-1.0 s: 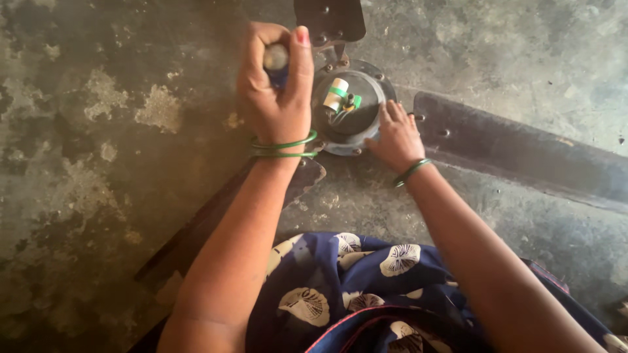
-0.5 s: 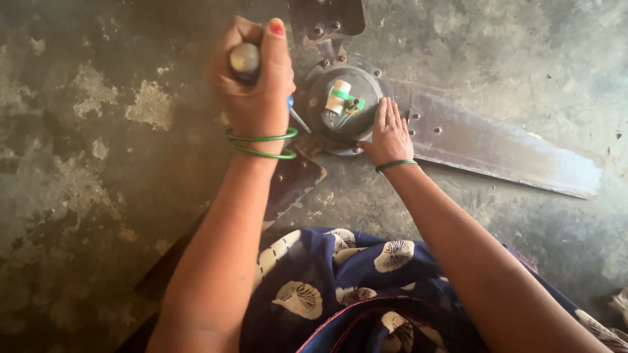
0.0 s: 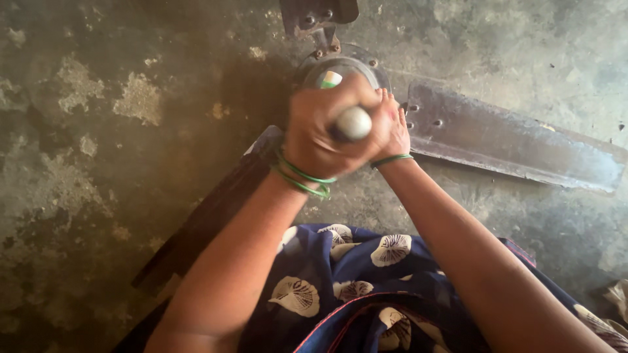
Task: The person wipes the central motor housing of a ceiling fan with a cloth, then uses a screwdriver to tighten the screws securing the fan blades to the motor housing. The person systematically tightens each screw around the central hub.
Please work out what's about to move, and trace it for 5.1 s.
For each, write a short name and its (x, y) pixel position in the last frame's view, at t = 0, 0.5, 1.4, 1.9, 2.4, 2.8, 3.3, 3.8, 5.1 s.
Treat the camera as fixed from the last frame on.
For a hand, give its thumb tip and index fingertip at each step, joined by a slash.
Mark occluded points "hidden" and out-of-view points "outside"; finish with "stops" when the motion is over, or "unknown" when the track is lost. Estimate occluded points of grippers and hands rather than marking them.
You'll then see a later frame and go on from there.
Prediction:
blue-handled screwdriver: (348, 125) (226, 78) (263, 78) (267, 78) (271, 76) (276, 75) (283, 88) (292, 84) (275, 82)
left hand: (388, 109)/(371, 116) outside/(198, 12) outside/(258, 38) outside/(261, 36) outside/(272, 36) (293, 3)/(287, 40) (300, 32)/(288, 66) (333, 52)/(315, 71) (260, 10)/(263, 38)

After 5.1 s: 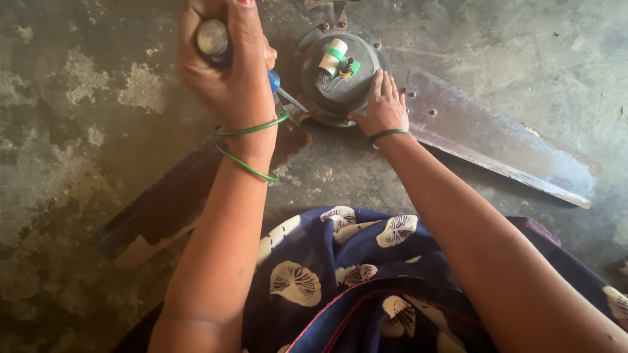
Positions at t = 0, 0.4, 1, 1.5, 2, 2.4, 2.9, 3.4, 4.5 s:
blue-handled screwdriver: (261, 74) (276, 66) (264, 56) (269, 60) (272, 62) (270, 64) (262, 59) (270, 57) (269, 81)
left hand: outside/(246, 28) (273, 5)/(257, 2) (245, 4)/outside (257, 14)/outside (261, 13)/outside (266, 14)/outside (277, 16)/(249, 1) (294, 16)/(278, 11) (327, 120)/(338, 112)
right hand: (350, 118)/(383, 69) (350, 120)/(383, 70) (351, 119)/(384, 70) (350, 119)/(383, 70) (349, 119)/(382, 69) (350, 119)/(382, 71) (349, 119)/(382, 71) (355, 116)/(381, 69) (366, 108)/(374, 81)

